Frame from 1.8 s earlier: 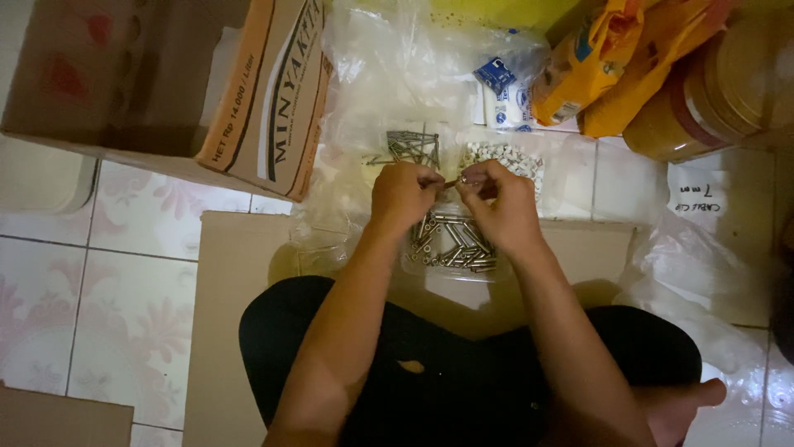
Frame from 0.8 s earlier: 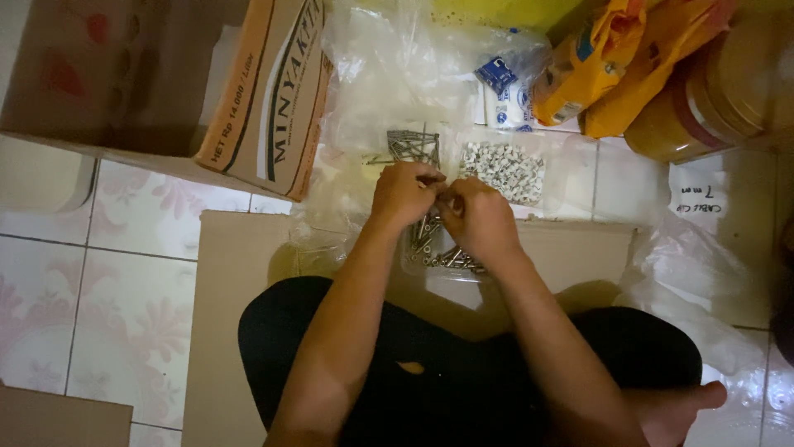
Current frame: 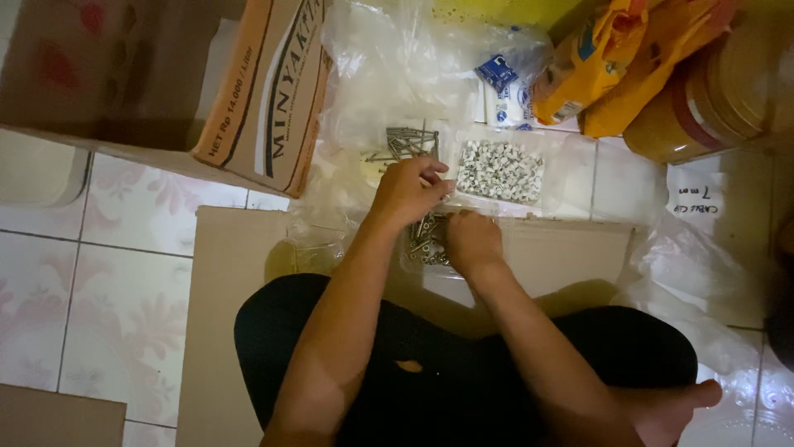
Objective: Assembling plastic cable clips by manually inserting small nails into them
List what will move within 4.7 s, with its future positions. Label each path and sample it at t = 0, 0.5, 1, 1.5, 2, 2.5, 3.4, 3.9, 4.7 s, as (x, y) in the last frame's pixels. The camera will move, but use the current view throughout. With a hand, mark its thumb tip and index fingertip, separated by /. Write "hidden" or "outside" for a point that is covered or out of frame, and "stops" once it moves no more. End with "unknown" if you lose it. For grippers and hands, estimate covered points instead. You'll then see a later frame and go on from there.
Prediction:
metal anchor sleeve: hidden (430, 180) (431, 181) (434, 181) (435, 182) (434, 182) (455, 189) (452, 179) (438, 172)
left hand: (447, 187)/(446, 172) (454, 184)/(453, 170) (449, 189)/(452, 177) (451, 192)/(454, 179) (452, 191)/(456, 180) (450, 188)/(450, 175) (456, 201)/(467, 189) (457, 190)/(464, 157) (454, 178)/(455, 164)
right hand: (457, 227)/(456, 232) (466, 201)/(465, 194) (454, 229)/(454, 218) (434, 243)/(431, 236) (428, 242)/(424, 238) (453, 229)/(450, 216) (475, 176)/(485, 167) (463, 189)/(476, 177) (436, 249)/(436, 247)

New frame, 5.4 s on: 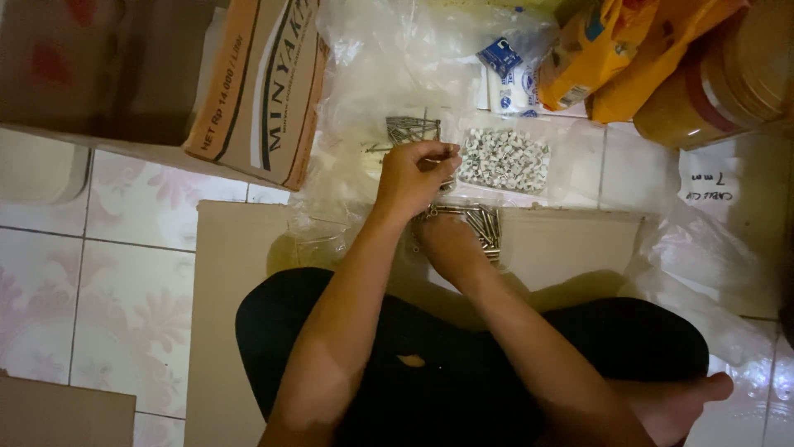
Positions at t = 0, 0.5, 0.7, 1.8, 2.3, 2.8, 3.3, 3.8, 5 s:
metal anchor sleeve: (439, 160) (442, 163) (442, 165) (453, 175) (440, 161) (444, 161) (445, 166) (453, 175) (454, 177)
small metal washer: hidden hidden hidden (468, 171) (454, 154) (456, 155) (460, 158) (466, 172) hidden
left hand: (458, 163)/(456, 149) (457, 167)/(457, 153) (460, 170)/(458, 155) (469, 185)/(470, 169) (455, 170)/(452, 154) (456, 173)/(456, 157) (459, 173)/(459, 157) (468, 184)/(470, 169) (467, 185)/(470, 173)
right hand: (437, 237)/(432, 236) (434, 227)/(428, 230) (443, 218)/(435, 212) (473, 164)/(473, 165) (457, 225)/(460, 223) (443, 228)/(446, 226) (491, 177)/(493, 165) (473, 179)/(479, 160) (470, 183)/(485, 176)

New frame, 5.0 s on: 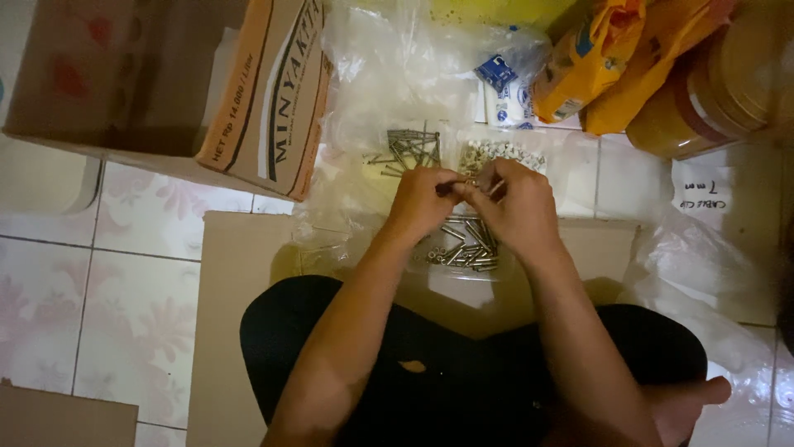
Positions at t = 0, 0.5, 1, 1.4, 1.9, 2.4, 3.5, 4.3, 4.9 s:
left hand: (465, 195)/(467, 182) (465, 192)/(469, 182) (466, 196)/(468, 183) (466, 201)/(468, 187) (466, 204)/(470, 190) (463, 204)/(470, 192) (431, 188)/(439, 182) (436, 193)/(443, 180) (463, 198)/(461, 188)
right hand: (467, 192)/(481, 186) (469, 190)/(474, 172) (473, 204)/(467, 179) (474, 200)/(472, 177) (467, 205)/(471, 186) (464, 198)/(477, 194) (446, 201)/(443, 191) (460, 240)/(459, 245) (471, 217)/(473, 209)

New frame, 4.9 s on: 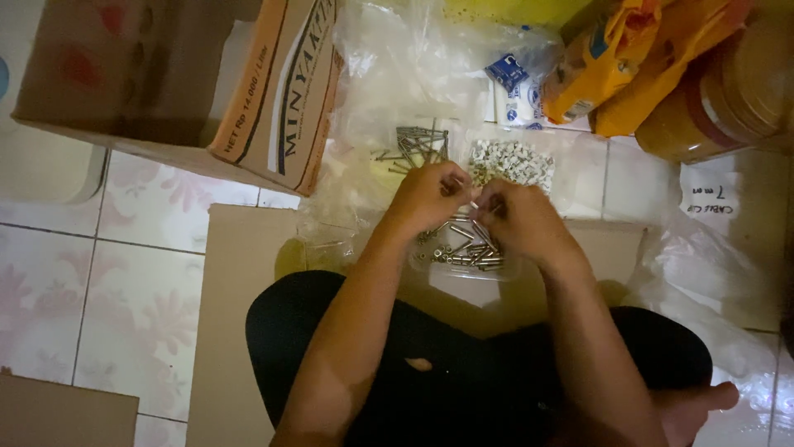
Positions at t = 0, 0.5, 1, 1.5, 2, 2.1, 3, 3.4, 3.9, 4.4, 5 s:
metal anchor sleeve: (466, 196) (459, 191) (460, 182) (451, 160) (454, 161) (453, 161) (457, 164) (468, 171) (462, 181) (456, 176) (453, 177)
threaded metal bolt: hidden hidden hidden hidden (464, 219) (478, 209) (484, 193) (489, 185) (481, 183) (466, 176) (463, 177)
left hand: (472, 195)/(469, 186) (459, 182)/(462, 170) (466, 167)/(457, 153) (471, 172)/(452, 153) (473, 176)/(451, 157) (472, 175)/(450, 153) (472, 180)/(456, 154) (478, 189)/(466, 155) (477, 190)/(472, 170) (475, 185)/(473, 170) (470, 186)/(471, 170)
right hand: (479, 215)/(481, 207) (449, 235)/(446, 227) (460, 234)/(465, 237) (476, 222)/(476, 220) (477, 225)/(470, 219) (481, 217)/(475, 203) (482, 205)/(494, 187) (482, 195)/(494, 176) (474, 198)/(492, 175) (470, 214)/(475, 202) (442, 241)/(438, 238)

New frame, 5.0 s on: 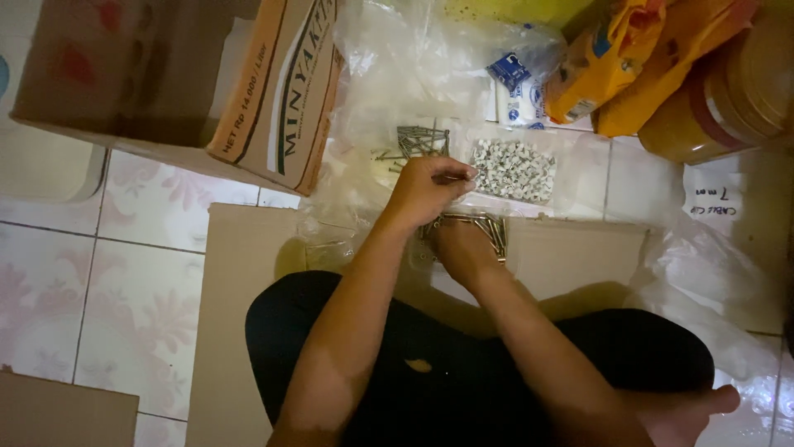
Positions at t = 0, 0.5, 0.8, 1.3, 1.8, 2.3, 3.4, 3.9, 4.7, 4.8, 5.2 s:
small metal washer: hidden hidden (483, 182) (479, 191) (467, 172) (471, 180) hidden hidden hidden hidden hidden
left hand: (472, 187)/(473, 170) (470, 189)/(473, 173) (476, 197)/(479, 181) (474, 203)/(477, 188) (468, 186)/(468, 170) (469, 191)/(472, 175) (476, 197)/(475, 182) (474, 199)/(478, 186) stops
right hand: (444, 241)/(439, 238) (472, 226)/(469, 221) (489, 192)/(490, 173) (476, 201)/(482, 187) (471, 239)/(470, 233) (448, 239)/(453, 240) (494, 183)/(489, 174) (486, 195)/(485, 185) (482, 193)/(498, 193) (480, 190)/(494, 173) (477, 192)/(487, 187)

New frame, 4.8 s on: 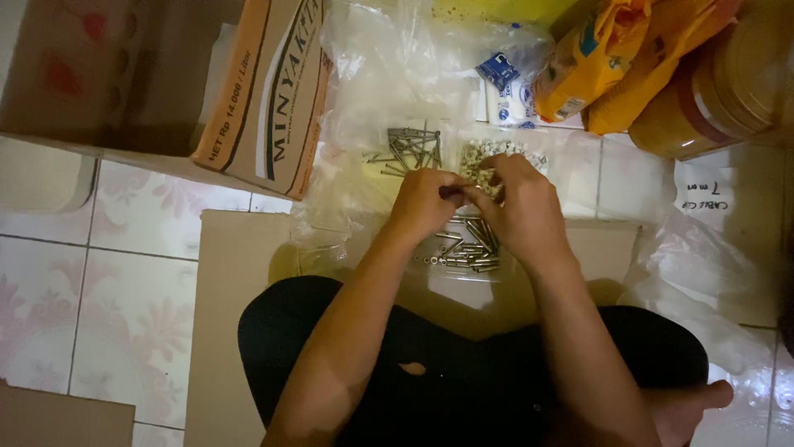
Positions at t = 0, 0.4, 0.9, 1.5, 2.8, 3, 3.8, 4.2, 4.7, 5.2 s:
left hand: (465, 199)/(471, 188) (468, 198)/(471, 187) (466, 199)/(470, 185) (467, 200)/(468, 184) (470, 202)/(472, 190) (466, 202)/(470, 192) (468, 207)/(474, 197) (465, 202)/(472, 190) (465, 202)/(470, 185) (437, 196)/(440, 178)
right hand: (470, 191)/(484, 173) (467, 193)/(477, 188) (471, 190)/(475, 189) (472, 194)/(477, 188) (487, 204)/(480, 186) (483, 203)/(481, 189) (472, 198)/(485, 194) (475, 200)/(484, 195) (465, 206)/(478, 190) (472, 201)/(477, 193)

